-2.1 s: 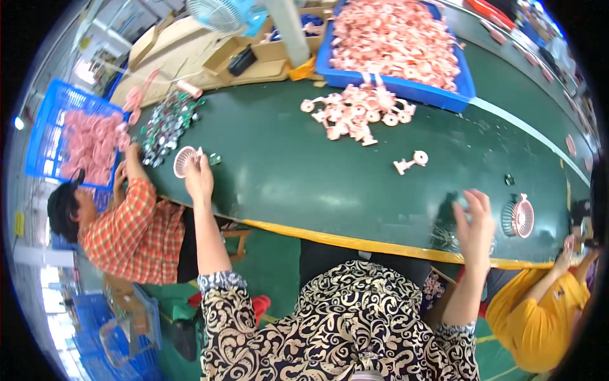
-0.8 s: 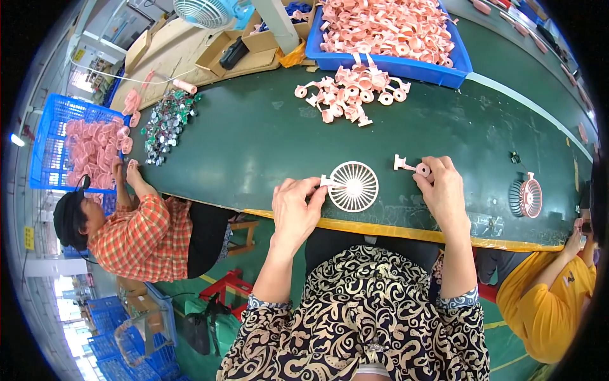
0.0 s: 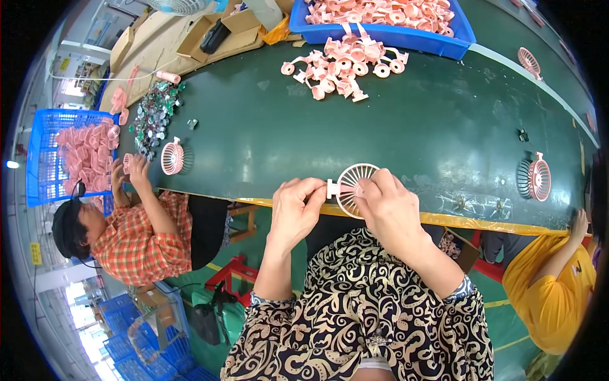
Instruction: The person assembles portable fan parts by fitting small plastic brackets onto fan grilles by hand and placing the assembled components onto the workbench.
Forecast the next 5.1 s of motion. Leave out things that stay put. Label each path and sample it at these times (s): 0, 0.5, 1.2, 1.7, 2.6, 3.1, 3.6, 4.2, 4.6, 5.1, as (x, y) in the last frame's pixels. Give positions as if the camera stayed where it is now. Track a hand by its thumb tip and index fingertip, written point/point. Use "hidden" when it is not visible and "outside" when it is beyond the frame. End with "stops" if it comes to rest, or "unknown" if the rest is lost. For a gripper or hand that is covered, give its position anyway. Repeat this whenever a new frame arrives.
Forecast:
pink round fan grille: (360, 190) (361, 191) (504, 161) (522, 165) stops
pink round fan grille: (172, 157) (172, 157) (172, 157) (188, 155) (355, 160) (349, 148) (350, 152) (366, 161) (380, 170) (377, 172)
small pink plastic bracket: hidden hidden hidden hidden (414, 86) (419, 89) (443, 82) (441, 144) (365, 172) (366, 171)
small pink plastic bracket: hidden hidden hidden hidden hidden (424, 98) (402, 89) stops
left hand: (323, 188)/(323, 186) (341, 181)/(326, 164) (192, 143)/(179, 138) (188, 161)/(185, 153) (327, 180)/(331, 143) (323, 166)/(317, 148) (320, 159)/(315, 151) (330, 165)/(327, 162) (339, 170)/(338, 169) (353, 164)/(339, 154)
right hand: (360, 198)/(364, 187) (362, 195)/(370, 192) (493, 175)/(502, 166) (414, 91)/(412, 71) (431, 97)/(433, 94) (442, 98)/(439, 93) (453, 99)/(454, 97) (443, 154)/(451, 139) (377, 177)/(384, 165) (378, 173)/(382, 169)

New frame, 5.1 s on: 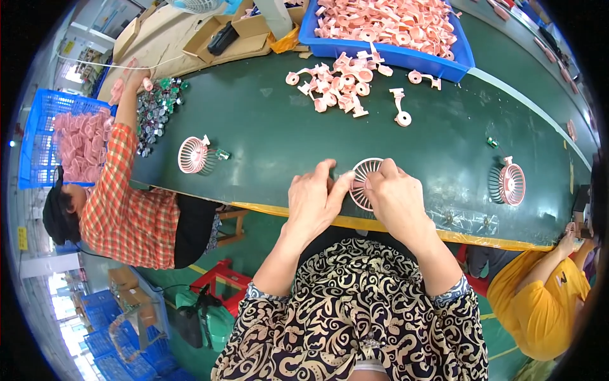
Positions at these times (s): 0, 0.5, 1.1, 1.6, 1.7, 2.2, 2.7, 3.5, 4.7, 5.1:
pink round fan grille: (371, 184) (373, 186) (528, 192) (528, 192) (528, 192) (528, 192) (528, 192) (528, 192) (528, 192) hidden
pink round fan grille: (193, 154) (193, 154) (202, 147) (348, 174) (346, 175) (355, 179) (368, 187) (367, 190) (532, 186) (532, 186)
small pink plastic bracket: (401, 107) (401, 107) (401, 107) (401, 115) (403, 130) (415, 156) (353, 183) (356, 188) hidden hidden
small pink plastic bracket: (424, 78) (424, 78) (424, 78) (424, 78) (424, 78) (424, 78) (424, 78) (424, 78) (418, 89) (395, 124)
left hand: (347, 176)/(334, 166) (355, 173)/(344, 155) (229, 147)/(219, 147) (336, 202)/(334, 165) (329, 197)/(322, 159) (315, 184)/(313, 178) (327, 188)/(328, 187) (347, 181)/(332, 166) (326, 170)/(323, 158) (321, 168)/(318, 157)
right hand: (370, 188)/(375, 184) (372, 209)/(379, 180) (471, 167)/(483, 158) (395, 134)/(401, 127) (396, 144)/(404, 141) (418, 169)/(426, 160) (366, 194)/(373, 180) (362, 198)/(369, 189) (429, 103)/(423, 84) (384, 128)/(380, 118)

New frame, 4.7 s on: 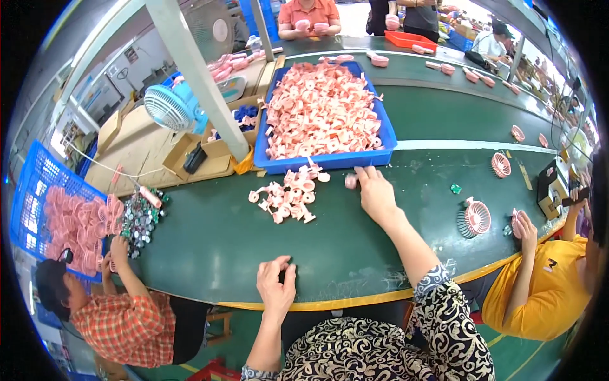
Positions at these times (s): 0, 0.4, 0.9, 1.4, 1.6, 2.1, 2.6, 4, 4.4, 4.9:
pink round fan grille: hidden hidden hidden hidden hidden hidden hidden (161, 260) (186, 263) (311, 255)
small pink plastic bracket: (354, 181) (340, 217) (346, 211) (352, 208) (351, 209) (355, 209) (354, 208) (333, 206) stops
small pink plastic bracket: hidden hidden hidden hidden hidden hidden hidden (327, 174) (334, 195) (376, 235)
left hand: (292, 267)/(288, 258) (288, 266)/(285, 258) (286, 266)/(283, 259) (290, 264)/(285, 256) (291, 265)/(286, 257) (291, 265)/(286, 257) (289, 264)/(285, 256) (180, 260)/(166, 254) (179, 267)/(179, 266) (312, 290)/(310, 267)
right hand: (367, 187)/(359, 172) (332, 222)/(328, 214) (346, 207)/(348, 195) (361, 196)/(361, 186) (361, 201)/(360, 192) (359, 213)/(360, 204) (356, 215)/(358, 205) (329, 179)/(330, 170) (343, 192)/(343, 195) (379, 240)/(382, 228)

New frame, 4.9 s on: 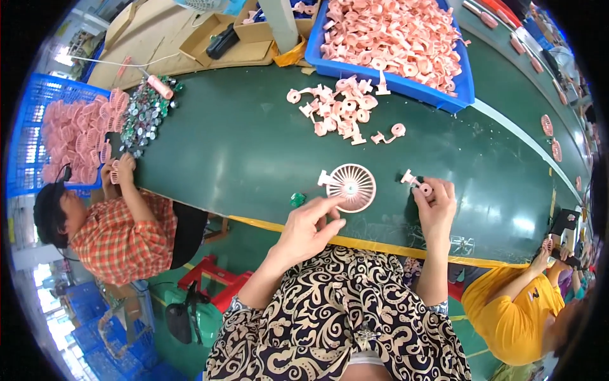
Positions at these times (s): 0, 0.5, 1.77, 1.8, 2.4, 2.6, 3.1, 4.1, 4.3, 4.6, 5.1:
pink round fan grille: (351, 188) (354, 191) (368, 197) (369, 196) (486, 204) (486, 204) (486, 204) hidden hidden hidden hidden
pink round fan grille: hidden hidden hidden hidden (155, 169) (155, 169) (159, 172) (344, 195) (352, 197) stops
small pink plastic bracket: (417, 184) (414, 186) (357, 197) (358, 196) hidden hidden hidden hidden hidden hidden hidden
small pink plastic bracket: hidden hidden hidden hidden hidden hidden (367, 110) (421, 194) (399, 190) (340, 197) (342, 197)
left hand: (339, 225)/(344, 198) (322, 194)/(319, 183) (348, 192)/(335, 177) (348, 192)/(335, 177) (336, 188)/(334, 177) (315, 180)/(312, 170) (197, 150)/(184, 152) (313, 194)/(309, 182) (316, 195)/(313, 190) (318, 195)/(319, 192) (328, 191)/(320, 185)
right hand: (418, 191)/(426, 179) (415, 194)/(424, 181) (357, 210)/(363, 193) (358, 213)/(364, 194) (404, 173)/(413, 164) (364, 131)/(369, 123) (372, 127)/(368, 114) (426, 195)/(433, 185) (402, 200)/(409, 187) (351, 204)/(357, 191) (348, 200)/(354, 196)

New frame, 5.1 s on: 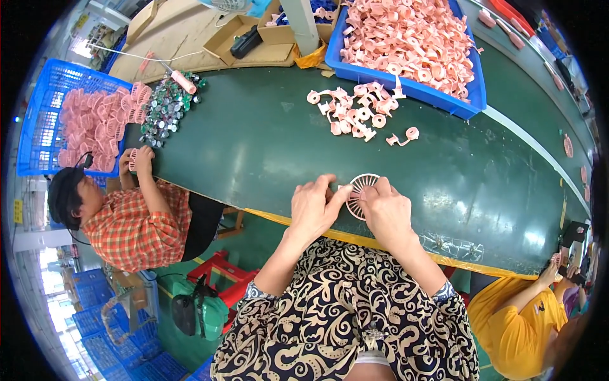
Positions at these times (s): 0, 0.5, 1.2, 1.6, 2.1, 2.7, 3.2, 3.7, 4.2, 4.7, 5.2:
pink round fan grille: (366, 196) (380, 203) (500, 218) (500, 218) (500, 218) hidden hidden hidden hidden hidden hidden
pink round fan grille: hidden hidden hidden hidden (161, 153) (176, 152) (296, 168) (343, 183) (372, 195) (376, 200) (373, 200)
small pink plastic bracket: hidden hidden (369, 127) (381, 153) (422, 192) (426, 189) (426, 190) (421, 192) (421, 192) (359, 200) (361, 199)
left hand: (342, 189)/(335, 183) (351, 189)/(340, 169) (338, 184)/(337, 173) (336, 183)/(335, 172) (332, 182)/(330, 171) (206, 152)/(189, 141) (319, 193)/(308, 165) (314, 188)/(310, 165) (335, 196)/(333, 191) (339, 198)/(339, 195) (356, 194)/(342, 176)
right hand: (361, 199)/(367, 195) (372, 224)/(381, 202) (366, 137)/(368, 127) (384, 158)/(384, 141) (425, 194)/(430, 184) (429, 195)/(436, 184) (428, 195)/(436, 184) (425, 198)/(433, 186) (425, 199)/(432, 187) (372, 206)/(377, 197) (370, 203)/(376, 201)

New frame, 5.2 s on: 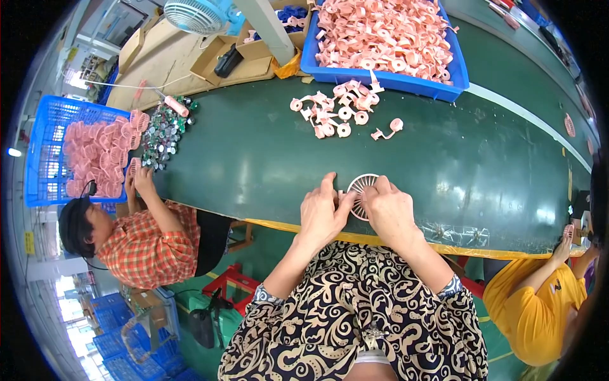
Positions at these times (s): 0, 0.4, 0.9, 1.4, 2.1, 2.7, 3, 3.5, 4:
pink round fan grille: (365, 196) (372, 196) (511, 199) stops
small pink plastic bracket: hidden hidden hidden hidden (342, 116) (403, 109) (408, 105) (404, 108) (399, 111)
left hand: (349, 193)/(335, 177) (352, 192)/(339, 173) (333, 185)/(327, 170) (327, 185)/(324, 174) (322, 185)/(320, 173) (317, 181)/(312, 168) (316, 175)/(312, 164) stops
right hand: (365, 200)/(371, 198) (366, 218)/(374, 195) (450, 188)/(463, 178) (343, 139)/(342, 123) (342, 134)/(340, 120) (406, 122)/(407, 118) (414, 119)/(412, 115) (409, 121)/(406, 119) (404, 122)/(402, 119)

